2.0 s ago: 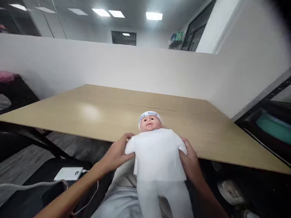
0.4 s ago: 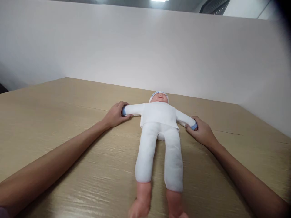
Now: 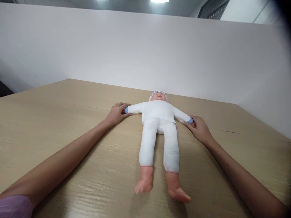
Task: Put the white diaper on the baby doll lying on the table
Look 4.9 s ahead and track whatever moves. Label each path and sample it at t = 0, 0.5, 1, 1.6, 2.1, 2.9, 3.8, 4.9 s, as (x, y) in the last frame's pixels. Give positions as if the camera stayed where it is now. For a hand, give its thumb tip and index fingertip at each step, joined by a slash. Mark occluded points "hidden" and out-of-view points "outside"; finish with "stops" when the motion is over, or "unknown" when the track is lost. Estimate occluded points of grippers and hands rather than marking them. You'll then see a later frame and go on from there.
white diaper: hidden outside outside outside outside outside outside (152, 216)
left hand: (132, 113)/(131, 106) (125, 114)/(123, 107) (120, 114)/(119, 113) (121, 114)/(120, 114) (122, 115)/(120, 113) unknown
right hand: (184, 122)/(185, 118) (187, 126)/(193, 119) (197, 129)/(196, 127) (195, 130)/(192, 127) (195, 130)/(192, 126) (201, 170)/(199, 155) outside outside

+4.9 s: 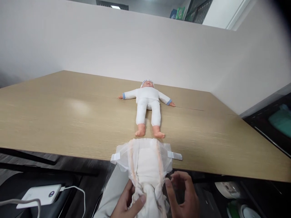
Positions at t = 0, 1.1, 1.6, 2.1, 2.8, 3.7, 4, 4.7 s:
baby doll in white clothes: (148, 102) (148, 102) (148, 102) (148, 102) (147, 98) (147, 87) (147, 87) (148, 96)
white diaper: (146, 173) (144, 162) (144, 158) (143, 159) (147, 161) (146, 128) (145, 119) (145, 117)
left hand: (145, 194)/(143, 174) (120, 183)/(115, 163) (107, 159)/(104, 148) (137, 121)/(157, 122) (161, 118)/(167, 116) (155, 81)/(157, 77) (155, 83)/(157, 78) (146, 111)/(153, 102)
right hand: (167, 180)/(170, 178) (136, 161)/(136, 144) (136, 161)/(137, 144) (137, 160)/(137, 143) (138, 160)/(136, 140) unknown

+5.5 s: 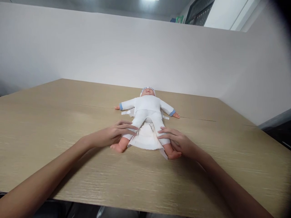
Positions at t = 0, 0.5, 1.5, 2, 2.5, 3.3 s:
baby doll in white clothes: (148, 115) (147, 124) stops
white diaper: (147, 134) (147, 134) (147, 116) (148, 123) (149, 126) (147, 126)
left hand: (125, 137)/(137, 136) (135, 142)/(139, 137) (143, 101)/(142, 106) (136, 100)/(136, 103) (166, 122)/(162, 117) (163, 125)/(161, 112)
right hand: (170, 139)/(159, 139) (158, 146)/(152, 137) (156, 109)/(154, 112) (169, 121)/(171, 122) (169, 127)/(173, 128) (156, 113)/(160, 117)

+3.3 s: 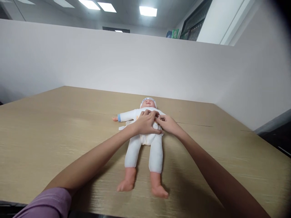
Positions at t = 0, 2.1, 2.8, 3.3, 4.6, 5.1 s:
left hand: (162, 131)/(159, 119) (125, 119)/(122, 125) (140, 112)/(135, 118) (138, 112)/(138, 116) (145, 143)/(137, 143) (141, 141)/(140, 141)
right hand: (155, 119)/(159, 123) (130, 129)/(130, 130) (137, 120)/(145, 121) (142, 116)/(145, 122) (150, 144)/(150, 145) (148, 149)/(148, 144)

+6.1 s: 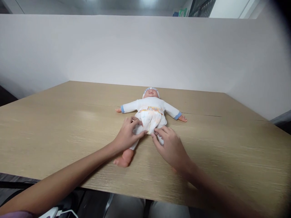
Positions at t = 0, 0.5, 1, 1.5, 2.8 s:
left hand: (146, 131)/(143, 126) (146, 131)/(145, 130) (146, 129)/(140, 125) (145, 129)/(141, 124) (145, 123)/(141, 128)
right hand: (155, 134)/(153, 134) (150, 140)/(151, 132) (156, 131)/(160, 127) (157, 130)/(157, 132) (156, 130)/(157, 130)

